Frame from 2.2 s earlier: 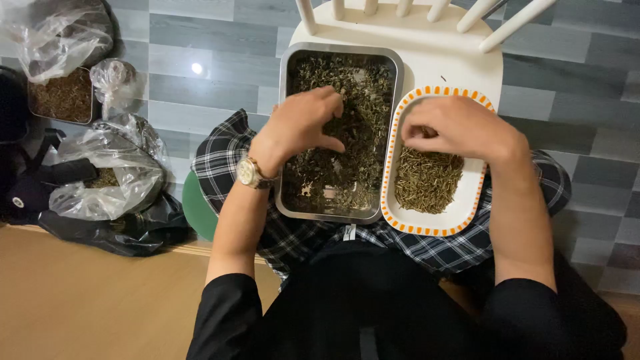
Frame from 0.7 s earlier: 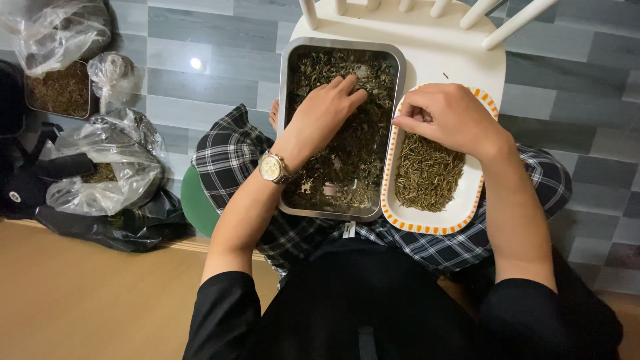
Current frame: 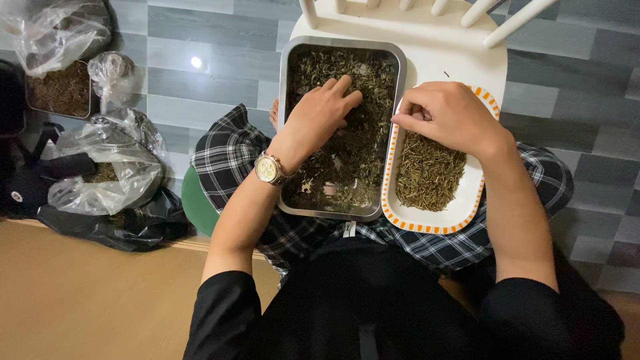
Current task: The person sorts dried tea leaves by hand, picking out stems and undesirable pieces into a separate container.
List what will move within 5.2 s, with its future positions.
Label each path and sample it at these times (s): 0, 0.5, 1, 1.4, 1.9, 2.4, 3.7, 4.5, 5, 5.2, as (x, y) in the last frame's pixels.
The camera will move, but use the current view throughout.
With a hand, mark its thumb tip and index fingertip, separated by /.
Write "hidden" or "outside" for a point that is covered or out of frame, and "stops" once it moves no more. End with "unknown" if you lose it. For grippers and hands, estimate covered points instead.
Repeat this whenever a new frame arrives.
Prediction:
left hand: (342, 124)/(354, 98) (344, 112)/(346, 96) (328, 125)/(332, 121) (342, 120)/(339, 114) (341, 117)/(347, 111) (351, 110)/(346, 108) (362, 124)/(353, 114) (364, 130)/(369, 121) (361, 123)/(363, 116) (364, 122)/(361, 115)
right hand: (396, 122)/(407, 116) (397, 121)/(407, 115) (396, 123)/(407, 117) (396, 123)/(407, 116) (396, 123)/(404, 116) (393, 127)/(400, 118) (373, 119)/(377, 113) (419, 126)/(432, 121) (391, 123)/(395, 117) (381, 122)/(387, 113)

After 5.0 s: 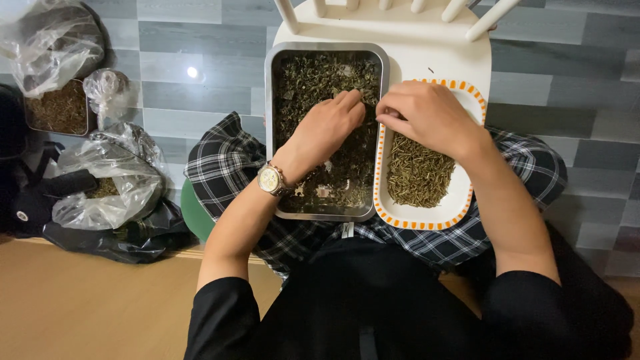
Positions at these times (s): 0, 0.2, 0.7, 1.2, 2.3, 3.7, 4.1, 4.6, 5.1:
left hand: (352, 123)/(353, 117) (354, 122)/(350, 115) (358, 116)/(350, 110) (356, 119)/(351, 111) (349, 116)/(342, 108) (369, 140)/(369, 127) (368, 134)/(363, 127) (367, 126)/(362, 120) (365, 116)/(362, 107)
right hand: (380, 121)/(385, 115) (370, 121)/(376, 112) (367, 118)/(375, 110) (363, 119)/(373, 111) (359, 118)/(363, 108) (400, 106)/(407, 99) (395, 104)/(403, 98) (388, 111)/(393, 108) (364, 117)/(379, 111)

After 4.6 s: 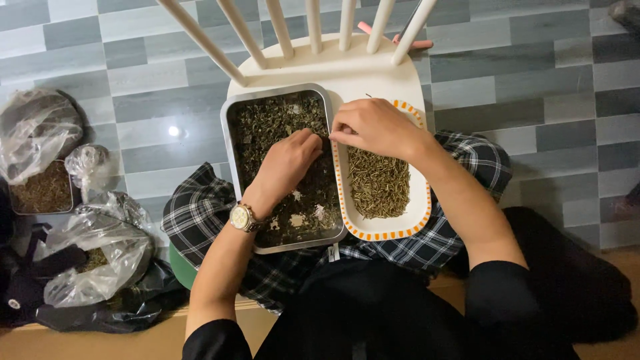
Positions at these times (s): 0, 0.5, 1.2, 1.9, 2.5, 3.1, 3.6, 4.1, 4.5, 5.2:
left hand: (321, 154)/(315, 149) (314, 146)/(309, 139) (313, 145)/(308, 136) (306, 141)/(298, 131) (309, 142)/(300, 131) (280, 130)/(276, 128) (283, 156)/(278, 150) (288, 161)/(281, 156) (285, 153)/(280, 150) (306, 156)/(301, 154)
right hand: (334, 138)/(339, 134) (315, 147)/(328, 139) (315, 145)/(322, 137) (319, 135)/(320, 129) (315, 143)/(314, 135) (345, 145)/(343, 144) (373, 149)/(387, 143) (364, 151)/(380, 142) (354, 154)/(365, 146) (312, 159)/(318, 148)

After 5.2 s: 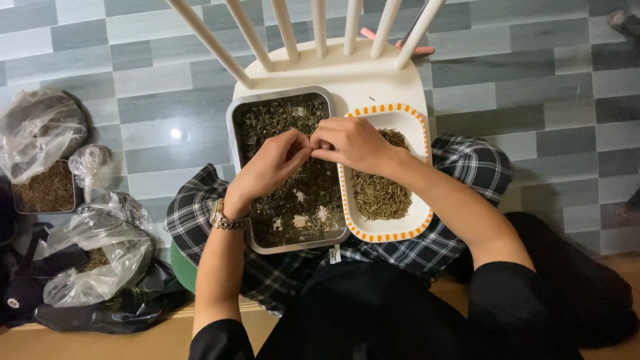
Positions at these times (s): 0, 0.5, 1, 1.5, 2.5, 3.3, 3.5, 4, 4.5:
dried tea stem: (311, 150) (312, 147) (313, 147) (315, 146) (310, 141) (308, 146) (308, 147) (325, 145) hidden
right hand: (315, 155)/(320, 145) (317, 151)/(320, 144) (320, 150)/(322, 143) (322, 147)/(324, 140) (314, 142)/(317, 137) (317, 149)/(313, 144) (317, 148)/(315, 144) (330, 148)/(329, 142) (358, 157)/(369, 145)

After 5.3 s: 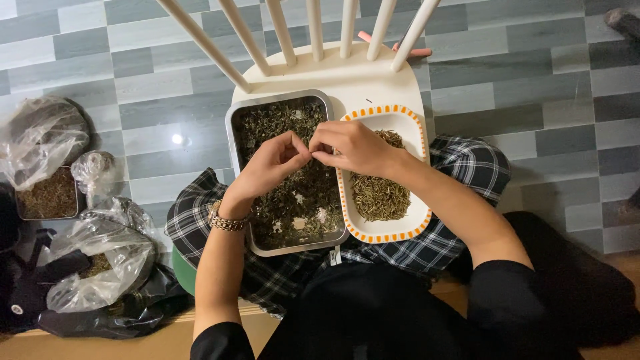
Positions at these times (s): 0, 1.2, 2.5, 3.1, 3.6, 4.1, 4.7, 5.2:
left hand: (307, 158)/(303, 158) (303, 160)/(300, 158) (284, 144)/(281, 140) (299, 164)/(304, 141) (281, 141)/(292, 119) (302, 163)/(294, 146) (298, 163)/(291, 152) (300, 160)/(293, 160)
right hand: (317, 157)/(318, 149) (311, 155)/(319, 148) (367, 147)/(362, 144) (348, 151)/(351, 143) (320, 152)/(322, 143) (318, 140)/(321, 141) (317, 148)/(315, 140) (316, 145)/(310, 139)

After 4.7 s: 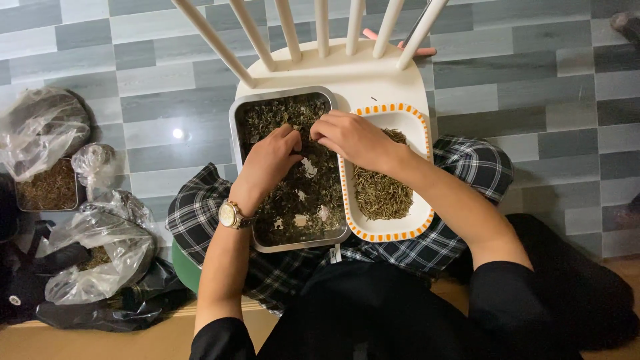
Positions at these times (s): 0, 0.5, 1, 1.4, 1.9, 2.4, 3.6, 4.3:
left hand: (301, 159)/(294, 147) (302, 156)/(295, 156) (296, 166)/(283, 153) (296, 161)/(283, 143) (287, 153)/(276, 142) (280, 148)/(269, 139) (286, 161)/(281, 162) (309, 150)/(300, 149)
right hand: (321, 144)/(319, 136) (319, 141)/(314, 134) (314, 151)/(312, 143) (320, 154)/(318, 147) (310, 149)/(309, 141) (304, 160)/(300, 160) (361, 140)/(357, 137) (313, 159)/(316, 142)

